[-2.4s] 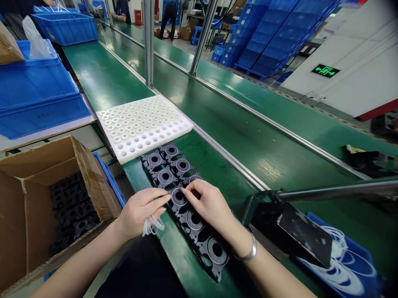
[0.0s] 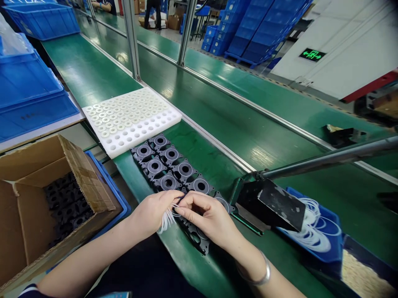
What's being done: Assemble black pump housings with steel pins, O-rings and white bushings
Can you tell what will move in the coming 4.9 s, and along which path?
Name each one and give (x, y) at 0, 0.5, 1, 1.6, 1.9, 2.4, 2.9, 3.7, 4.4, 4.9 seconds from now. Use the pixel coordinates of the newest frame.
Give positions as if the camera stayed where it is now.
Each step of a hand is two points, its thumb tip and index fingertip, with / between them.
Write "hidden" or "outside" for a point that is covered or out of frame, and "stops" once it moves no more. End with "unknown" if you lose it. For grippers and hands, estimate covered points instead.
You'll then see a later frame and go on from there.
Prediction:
bunch of white O-rings: (167, 219) (152, 218) (158, 239) (164, 243) (174, 233) (179, 245) (175, 262) (178, 270) (181, 274) (186, 279)
white O-ring: (176, 210) (184, 201) stops
left hand: (177, 209)/(182, 196) (161, 207)/(171, 195) (171, 224)/(184, 210) (174, 225)/(187, 212) (182, 213)/(190, 204) (187, 233)/(203, 214) (189, 251)/(205, 237) (193, 253)/(209, 238) (192, 254)/(211, 241) (197, 253)/(210, 241)
right hand: (178, 208)/(181, 211) (192, 196)/(195, 203) (195, 200)/(182, 191) (201, 218)/(193, 212) (190, 239)/(188, 226) (213, 221)/(221, 234) (217, 221)/(223, 230) (221, 234)/(220, 232) (229, 237)/(218, 228) (227, 253)/(219, 237)

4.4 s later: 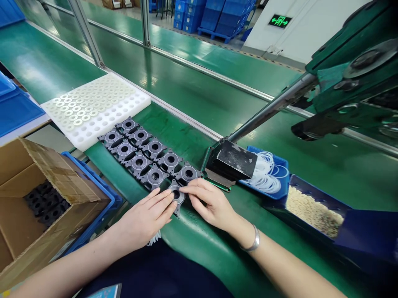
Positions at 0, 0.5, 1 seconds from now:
bunch of white O-rings: (154, 238) (159, 240) (230, 213)
left hand: (166, 220)/(178, 205) (170, 218)/(178, 205) (236, 198)/(235, 204)
right hand: (192, 198)/(181, 192) (190, 211)/(182, 199) (213, 212)/(205, 211)

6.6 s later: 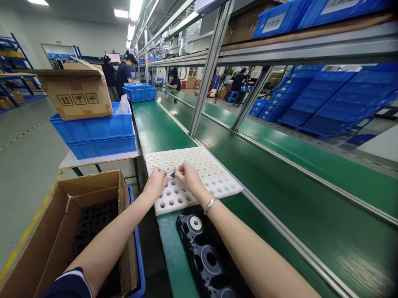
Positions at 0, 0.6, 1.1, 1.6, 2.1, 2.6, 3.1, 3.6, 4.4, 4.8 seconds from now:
white bushing: hidden hidden (166, 200) (204, 254) (224, 270) (222, 280) outside (211, 296) (208, 294) (195, 227)
white bushing: hidden hidden (173, 199) outside outside outside outside outside outside (252, 268)
white bushing: hidden hidden (214, 207) outside outside hidden hidden hidden outside outside
white bushing: hidden hidden (243, 249) outside hidden hidden hidden hidden outside outside
left hand: (168, 177)/(166, 175) (165, 174)/(163, 176) (165, 185)/(169, 193) (250, 291)/outside outside unknown
right hand: (176, 169)/(178, 171) (172, 173)/(173, 174) (231, 206)/(227, 213) outside outside unknown

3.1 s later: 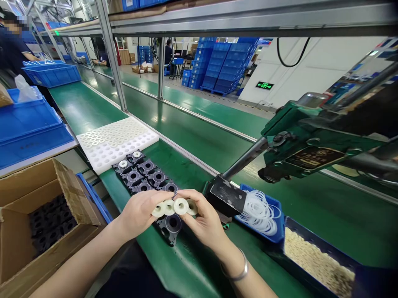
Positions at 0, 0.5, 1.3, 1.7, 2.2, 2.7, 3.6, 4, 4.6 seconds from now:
white bushing: (158, 209) (154, 207) (148, 205) (134, 176) (146, 174) (159, 172) stops
white bushing: (169, 207) (163, 203) (158, 198) (144, 170) (148, 160) (147, 165) stops
white bushing: (180, 206) (174, 202) (167, 196) (160, 175) (164, 174) (166, 178) (171, 186) stops
white bushing: (192, 208) (188, 209) (185, 205) (178, 185) hidden hidden (184, 199) stops
left hand: (167, 210)/(170, 196) (162, 205)/(166, 188) (155, 202)/(164, 189) (146, 172)/(146, 173) (150, 162)/(148, 161) (166, 168)/(167, 173) (115, 146)/(115, 141) (118, 149)/(115, 149) (112, 145)/(112, 146)
right hand: (180, 210)/(179, 193) (174, 207)/(178, 182) (161, 200)/(159, 191) (153, 177)/(157, 173) (159, 176)/(161, 172) (179, 180)/(180, 179) (161, 166)/(159, 162) (123, 148)/(122, 146) (121, 134)/(122, 133)

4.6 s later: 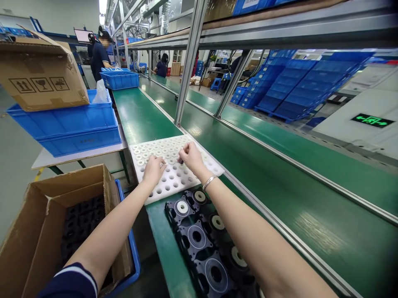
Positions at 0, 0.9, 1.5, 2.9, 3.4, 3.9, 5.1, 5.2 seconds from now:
white bushing: hidden hidden outside hidden hidden hidden (224, 287) (223, 284)
white bushing: hidden (160, 165) (237, 280) outside hidden outside (227, 271) (227, 269)
white bushing: hidden (180, 154) (261, 291) outside hidden hidden outside outside
left hand: (166, 163)/(164, 163) (161, 155)/(159, 160) (233, 258)/(244, 280) unknown
right hand: (180, 152)/(180, 150) (185, 148)/(187, 154) (280, 293)/outside unknown

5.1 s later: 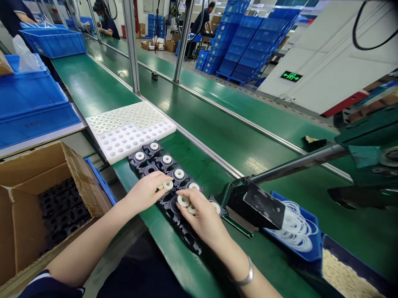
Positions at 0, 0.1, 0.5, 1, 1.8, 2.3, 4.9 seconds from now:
white bushing: (159, 188) (159, 187) (151, 181) (152, 166) (158, 168) (156, 167) hidden
white bushing: (192, 209) (192, 210) (196, 211) (210, 216) (207, 227) (201, 221) hidden
left hand: (168, 187)/(173, 179) (169, 191)/(174, 180) (154, 185)/(155, 163) (155, 171)/(162, 154) (156, 177)/(157, 157) (171, 236)/(179, 219) outside
right hand: (181, 204)/(177, 196) (180, 207)/(175, 197) (182, 209)/(181, 193) (196, 210)/(201, 190) (193, 226)/(200, 204) (257, 267)/(268, 254) outside

